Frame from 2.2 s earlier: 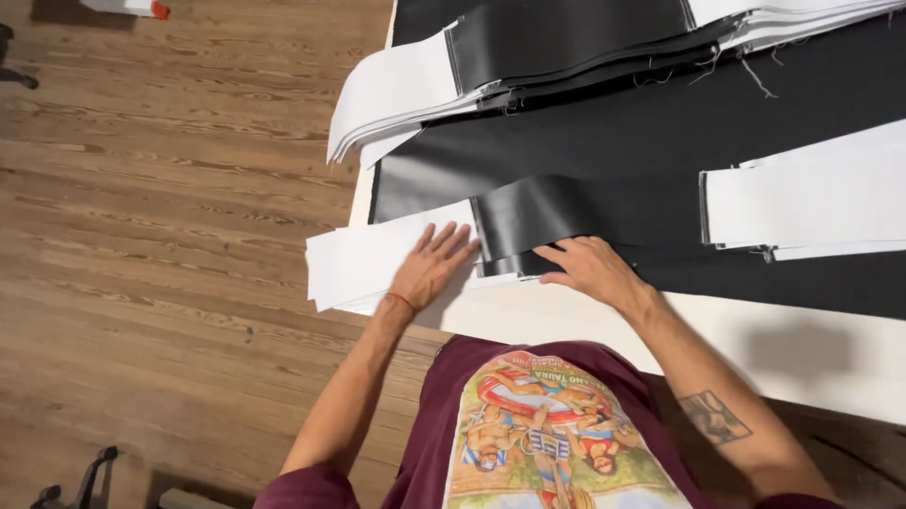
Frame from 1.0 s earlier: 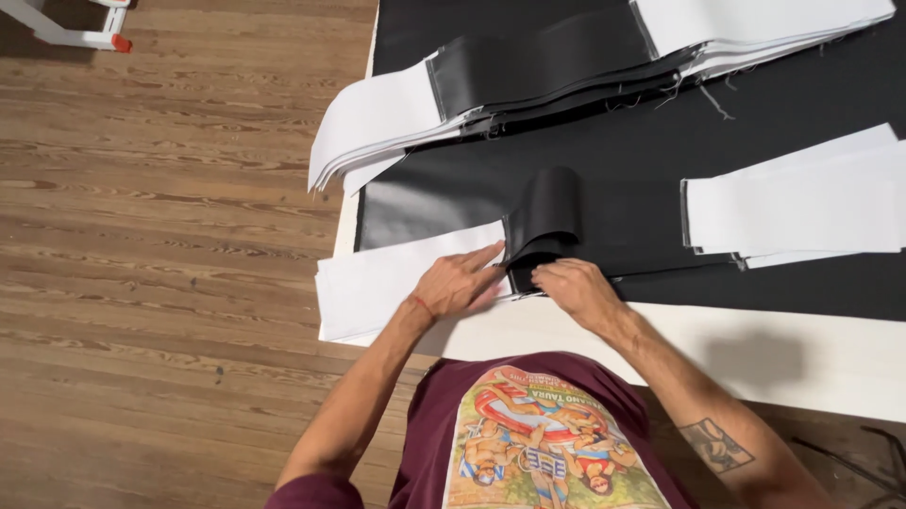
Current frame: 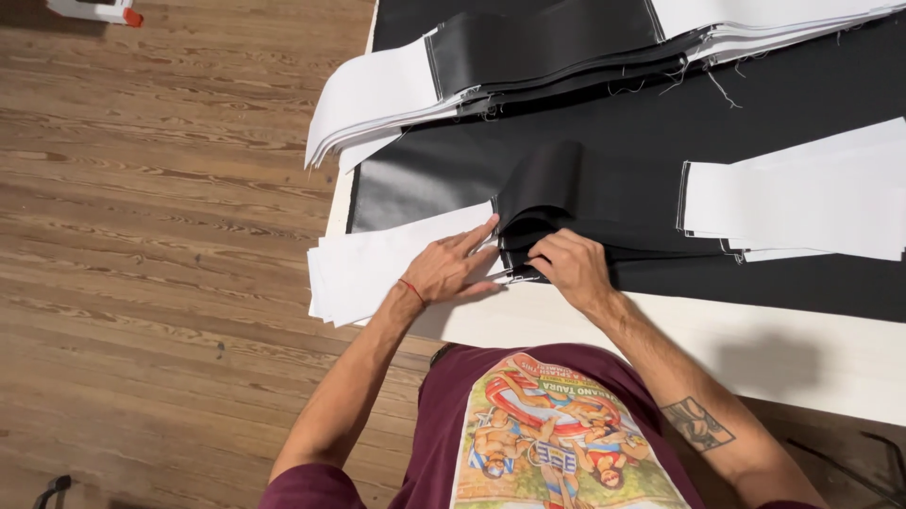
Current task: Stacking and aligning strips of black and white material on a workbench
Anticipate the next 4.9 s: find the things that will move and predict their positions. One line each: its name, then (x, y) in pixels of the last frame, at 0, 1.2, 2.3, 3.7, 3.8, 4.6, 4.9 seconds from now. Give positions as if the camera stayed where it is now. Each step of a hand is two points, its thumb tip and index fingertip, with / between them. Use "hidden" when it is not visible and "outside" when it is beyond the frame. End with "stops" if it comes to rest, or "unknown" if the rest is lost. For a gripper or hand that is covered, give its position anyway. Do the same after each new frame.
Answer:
left hand: (498, 282)/(495, 251) (498, 260)/(497, 242) (500, 292)/(491, 261) (482, 248)/(518, 250) (485, 264)/(510, 267) (500, 235)/(511, 225) (508, 260)/(510, 246)
right hand: (530, 256)/(536, 256) (532, 246)/(545, 244) (541, 282)/(534, 271) (532, 287)/(537, 257) (536, 287)/(538, 267) (551, 288)/(546, 251) (547, 277)/(552, 270)

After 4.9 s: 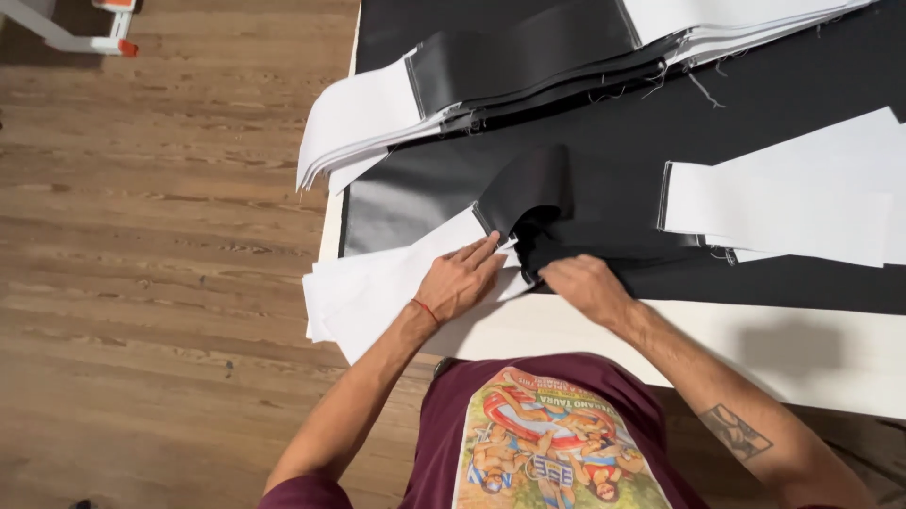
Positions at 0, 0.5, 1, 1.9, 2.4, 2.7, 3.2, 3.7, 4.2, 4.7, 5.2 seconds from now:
thin stack of black and white fabric strips: (583, 222) (568, 216) (570, 225) (566, 220) (567, 209) (561, 210) (562, 213) (549, 209) (539, 235) (533, 245) (558, 240)
left hand: (497, 273)/(500, 258) (467, 220)/(481, 211) (474, 259)/(476, 253) (468, 249)/(472, 228) (498, 270)/(476, 227) (462, 218)/(469, 207) (498, 268)/(486, 227) (448, 271)/(466, 258) (406, 292)/(431, 265) (402, 299)/(424, 257) (416, 274)/(432, 254)
right hand: (538, 287)/(543, 280) (498, 305)/(499, 265) (517, 290)/(521, 290) (513, 275)/(514, 278) (509, 242)/(514, 241) (486, 297)/(490, 280) (499, 263)/(498, 266) (637, 266)/(665, 208) (808, 230)/(760, 206) (636, 230)/(645, 197) (635, 303)/(638, 233)

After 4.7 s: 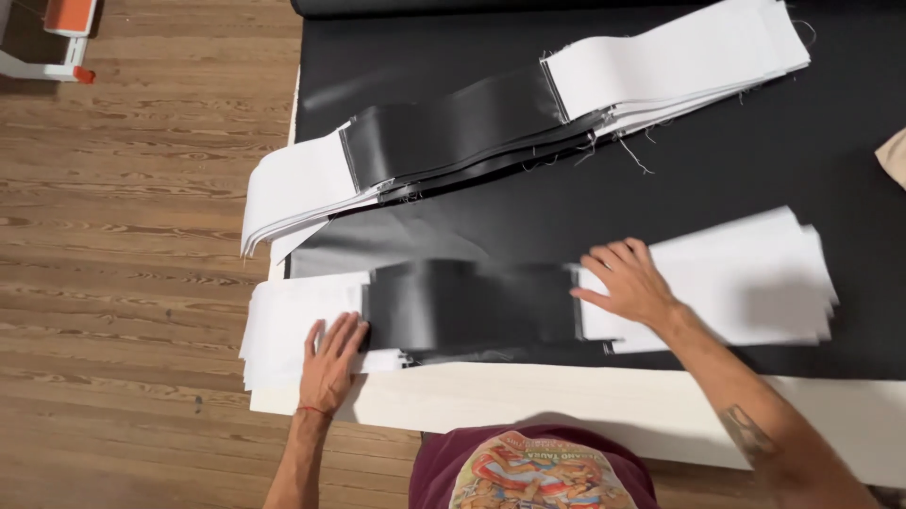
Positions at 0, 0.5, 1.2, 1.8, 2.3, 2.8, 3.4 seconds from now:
thin stack of black and white fabric strips: (474, 307) (496, 304) (483, 248) (482, 285) (472, 74) (474, 119) (480, 118)
left hand: (348, 362)/(368, 322) (360, 340)/(375, 318) (332, 249)/(332, 241) (269, 304)/(280, 293) (165, 129)/(161, 106) (260, 214)/(281, 177) (400, 129)/(376, 109)
right hand: (572, 292)/(580, 259) (570, 368)/(570, 301) (660, 247)/(640, 240) (736, 294)/(719, 270) (760, 62)/(772, 49) (705, 50)/(696, 40) (567, 54)/(577, 46)

